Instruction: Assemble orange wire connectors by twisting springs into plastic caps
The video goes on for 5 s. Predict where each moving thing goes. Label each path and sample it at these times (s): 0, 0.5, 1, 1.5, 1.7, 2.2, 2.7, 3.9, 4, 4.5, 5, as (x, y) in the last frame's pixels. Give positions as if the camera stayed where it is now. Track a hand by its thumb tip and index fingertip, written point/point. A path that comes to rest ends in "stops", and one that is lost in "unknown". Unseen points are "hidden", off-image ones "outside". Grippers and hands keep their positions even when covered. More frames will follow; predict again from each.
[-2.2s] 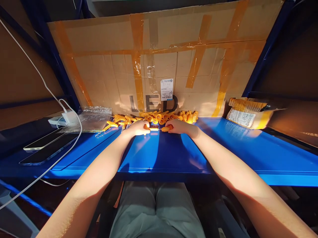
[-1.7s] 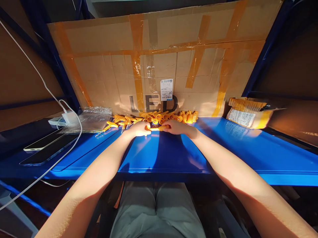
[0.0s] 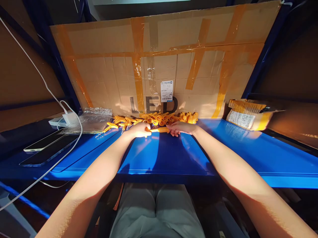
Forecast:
metal spring with orange stem: (154, 130) (154, 130) (154, 131) (154, 129) (154, 129) (154, 130) (155, 129) (154, 129) (154, 129) (154, 125) (152, 123)
orange plastic cap: (163, 130) (163, 129) (164, 131) (164, 129) (164, 129) (164, 130) (164, 129) (164, 129) (164, 129) (165, 123) (164, 120)
left hand: (148, 134)/(149, 133) (149, 134)/(150, 133) (149, 134)/(149, 134) (151, 134)/(149, 133) (153, 133)/(149, 133) (154, 134)/(150, 133) (155, 132)/(150, 133) (156, 134)/(151, 133) (156, 134)/(151, 133) (156, 132)/(155, 128) (153, 129)/(154, 123)
right hand: (164, 126)/(169, 134) (165, 132)/(167, 128) (165, 128)/(171, 135) (163, 125)/(169, 133) (165, 125)/(170, 132) (164, 128)/(168, 131) (166, 135)/(168, 130) (164, 126)/(170, 135) (164, 125)/(170, 135) (167, 120)/(168, 124) (167, 117)/(167, 120)

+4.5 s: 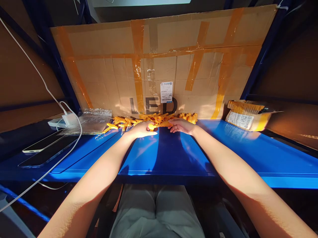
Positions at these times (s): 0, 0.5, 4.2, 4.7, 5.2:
right hand: (167, 121)/(168, 125) (166, 118)/(167, 121) (195, 120)/(195, 117) (197, 126)/(199, 121) (198, 126)/(199, 121)

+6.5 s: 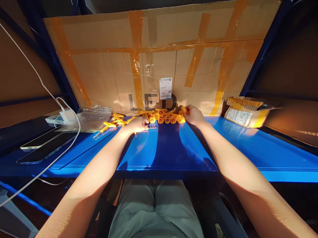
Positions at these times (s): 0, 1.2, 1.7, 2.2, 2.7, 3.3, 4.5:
orange plastic cap: (184, 110) (169, 124) (168, 125) (164, 126) (164, 126) (163, 124) (162, 124)
right hand: (184, 114)/(184, 110) (171, 126)/(167, 124) (170, 127)/(165, 125) (162, 128)/(159, 126) (164, 129)/(163, 125) (164, 115)/(168, 130) (164, 124)/(166, 127)

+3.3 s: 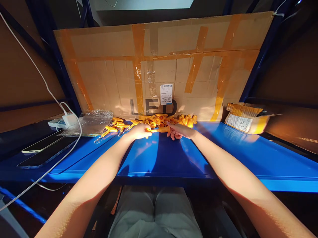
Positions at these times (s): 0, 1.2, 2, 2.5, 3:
right hand: (165, 120)/(168, 135) (164, 129)/(167, 133) (164, 126)/(166, 135) stops

